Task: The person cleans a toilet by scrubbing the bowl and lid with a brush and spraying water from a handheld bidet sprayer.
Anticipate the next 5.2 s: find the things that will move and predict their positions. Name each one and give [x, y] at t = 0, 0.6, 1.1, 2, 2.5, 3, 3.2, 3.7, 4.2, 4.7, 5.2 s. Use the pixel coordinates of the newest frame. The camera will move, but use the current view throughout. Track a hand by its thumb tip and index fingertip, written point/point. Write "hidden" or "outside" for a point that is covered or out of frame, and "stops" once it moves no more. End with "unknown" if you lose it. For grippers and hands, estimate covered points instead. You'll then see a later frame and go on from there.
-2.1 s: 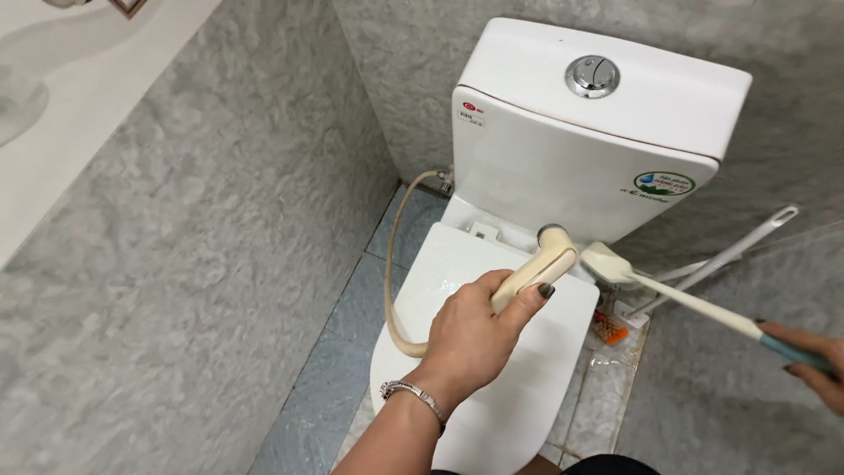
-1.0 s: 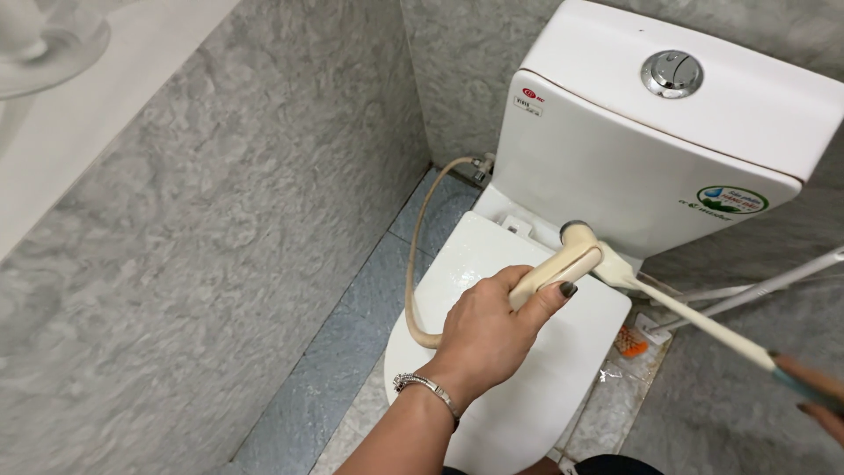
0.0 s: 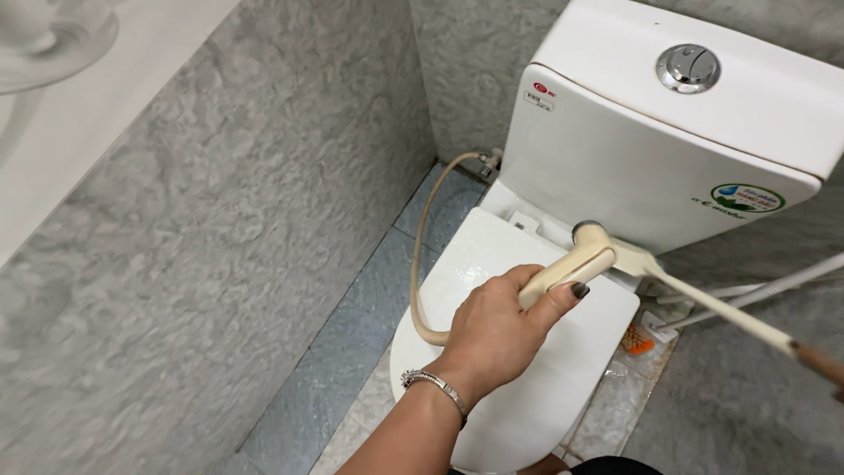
cream handheld bidet sprayer with hose: [571, 269] [561, 264] [603, 278] [625, 273] [611, 273] [607, 276] [616, 280] [618, 277] [613, 275] [617, 270] [605, 300]
cream toilet brush with teal grip: [732, 314] [621, 247] [601, 237] [614, 249] [594, 238] [688, 298] [697, 311] [581, 243] [646, 293] [586, 240] [671, 310]
left hand: [579, 289]/[552, 289] [570, 285]/[537, 273] [607, 305]/[578, 301] [629, 298]/[599, 293] [615, 296]/[584, 285] [609, 298]/[580, 291] [616, 304]/[584, 296] [624, 299]/[586, 291] [615, 294]/[583, 294] [621, 288]/[588, 287] [605, 320]/[577, 313]
right hand: [767, 373]/[748, 328] [675, 287]/[650, 251] [688, 288]/[677, 257] [705, 313]/[689, 276] [657, 285]/[641, 254] [748, 352]/[737, 322] [747, 368]/[739, 342] [638, 294]/[643, 286] [688, 334]/[673, 299] [644, 283]/[636, 262] [731, 371]/[724, 344]

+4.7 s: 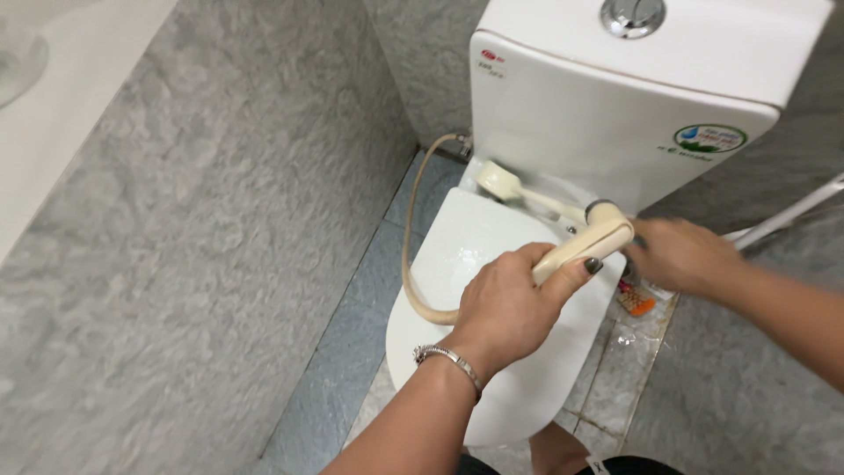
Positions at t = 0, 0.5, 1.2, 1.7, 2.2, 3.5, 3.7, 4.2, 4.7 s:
cream handheld bidet sprayer with hose: [588, 245] [575, 279] [468, 332] [440, 362] [457, 417] outside outside outside outside
cream toilet brush with teal grip: [570, 212] [661, 277] [496, 287] [490, 292] [541, 314] [417, 457] [416, 466] outside outside
left hand: [590, 265]/[562, 265] [572, 301]/[550, 294] [457, 357]/[452, 340] [422, 394]/[427, 376] [436, 454]/[442, 406] outside/[330, 462] outside outside outside
right hand: [630, 252]/[623, 231] [724, 336]/[718, 308] [520, 374]/[537, 343] [495, 354]/[507, 339] [542, 406]/[556, 379] outside outside outside outside

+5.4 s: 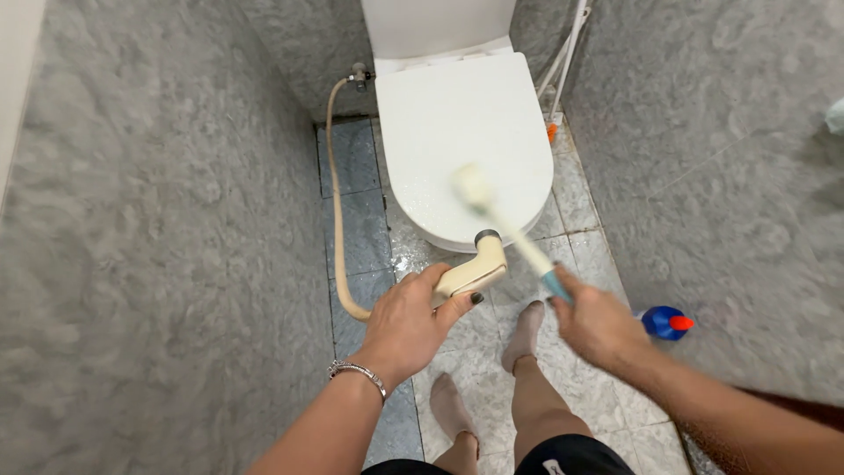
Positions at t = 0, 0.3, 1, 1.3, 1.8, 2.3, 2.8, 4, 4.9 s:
cream handheld bidet sprayer with hose: [473, 273] [481, 268] [484, 277] [491, 287] [464, 277] [462, 262] [483, 245] [482, 154] [484, 147]
cream toilet brush with teal grip: [520, 241] [552, 220] [544, 254] [523, 254] [515, 279] [543, 233] [545, 176] [490, 32] [539, 63]
left hand: [470, 302]/[448, 275] [477, 297]/[455, 272] [480, 302]/[462, 284] [485, 309]/[465, 285] [460, 306]/[442, 281] [460, 287]/[439, 265] [480, 271]/[459, 247] [491, 175]/[468, 175] [494, 166]/[471, 170]
right hand: [556, 300]/[558, 263] [587, 275]/[592, 248] [581, 316]/[585, 280] [574, 311]/[573, 280] [563, 337]/[554, 293] [595, 293]/[593, 261] [584, 220]/[579, 202] [520, 55]/[523, 47] [570, 89]/[566, 87]

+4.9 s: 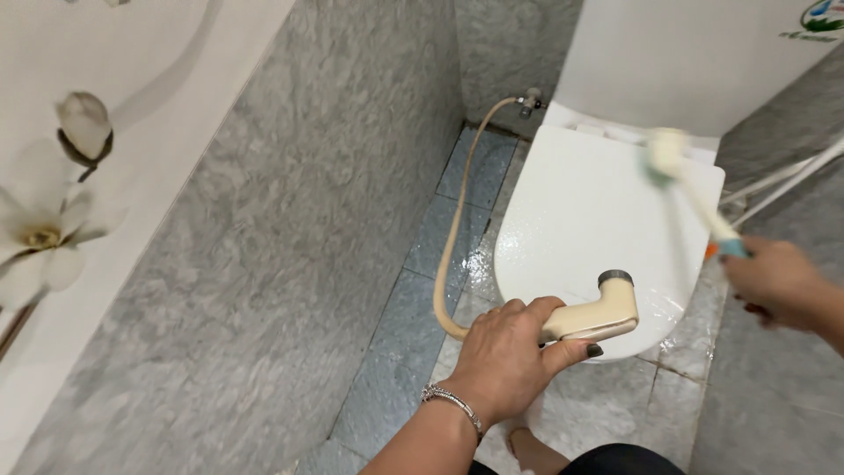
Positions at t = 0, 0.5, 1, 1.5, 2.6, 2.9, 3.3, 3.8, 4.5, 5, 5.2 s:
cream handheld bidet sprayer with hose: [592, 318] [588, 338] [588, 344] [594, 335] [590, 322] [565, 336] [544, 372] [531, 388] [484, 405] [492, 418] [493, 430]
cream toilet brush with teal grip: [704, 212] [699, 292] [667, 287] [696, 249] [693, 288] [590, 356] [651, 382] [596, 409] [553, 438] [591, 454] [604, 460]
left hand: [593, 353]/[564, 325] [579, 372]/[553, 336] [581, 380]/[554, 348] [589, 371]/[559, 335] [585, 355]/[561, 332] [558, 367]/[544, 346] [536, 406]/[528, 376] [525, 421]/[516, 377] [475, 441]/[463, 395] [486, 458]/[478, 395] [479, 468]/[479, 411]
right hand: [725, 262]/[721, 252] [725, 367]/[728, 337] [701, 360]/[698, 331] [711, 306]/[706, 298] [692, 348]/[698, 342] [627, 442]/[633, 397] [664, 471]/[675, 441] outside/[627, 459] outside outside outside

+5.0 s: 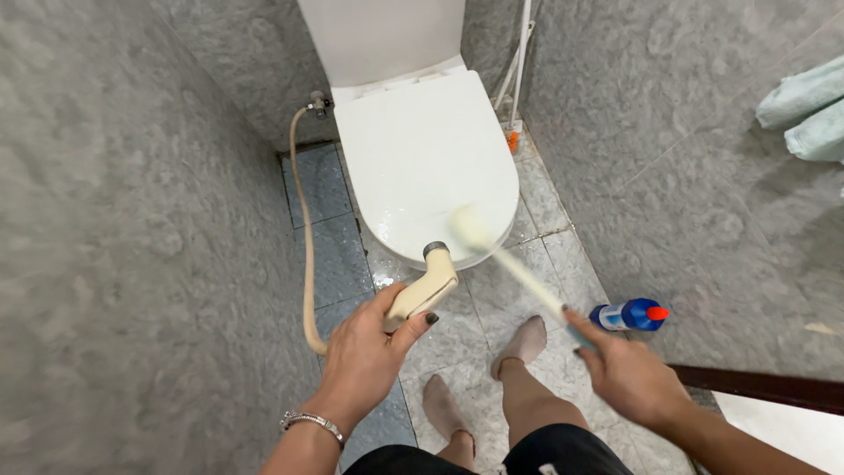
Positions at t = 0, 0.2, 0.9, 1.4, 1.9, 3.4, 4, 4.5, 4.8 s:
cream handheld bidet sprayer with hose: [426, 290] [433, 299] [429, 304] [443, 311] stops
cream toilet brush with teal grip: [530, 281] [540, 278] [538, 285] [498, 262] [500, 262] [558, 282] [517, 296] [502, 297] [549, 258]
left hand: [435, 316]/[409, 287] [436, 328]/[419, 297] [437, 332]/[420, 316] [445, 344]/[429, 308] [452, 339]/[432, 308] [450, 339]/[429, 308] [453, 340]/[432, 308] [450, 342]/[430, 309] [444, 343]/[429, 308]
right hand: [583, 355]/[571, 311] [585, 355]/[577, 310] [595, 355]/[581, 311] [555, 318]/[539, 278] [554, 324]/[540, 281] [603, 368]/[596, 317] [589, 372]/[569, 319] [561, 359]/[547, 305] [576, 322]/[578, 278]

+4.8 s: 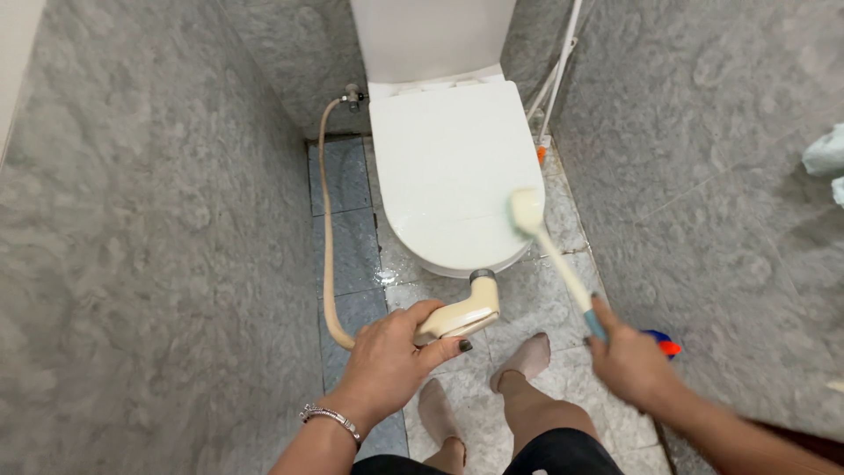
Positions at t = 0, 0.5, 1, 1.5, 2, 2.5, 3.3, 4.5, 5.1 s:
cream handheld bidet sprayer with hose: [463, 315] [457, 309] [459, 299] [465, 275] [470, 231] [480, 191] [493, 106] [486, 185] [479, 177]
cream toilet brush with teal grip: [567, 273] [570, 268] [509, 266] [491, 219] [487, 158] [496, 118] [491, 111] [488, 197] [458, 105]
left hand: [461, 347]/[447, 311] [459, 347]/[440, 311] [465, 334]/[441, 301] [470, 305]/[448, 277] [480, 258]/[456, 243] [494, 213]/[467, 203] [509, 129]/[477, 127] [499, 205]/[476, 201] [492, 199]/[469, 192]
right hand: [590, 341]/[595, 297] [597, 336]/[603, 292] [564, 309]/[547, 265] [561, 253]/[538, 218] [545, 182]/[525, 156] [548, 149]/[531, 121] [541, 113]/[533, 105] [582, 197]/[543, 175] [516, 123]/[497, 104]

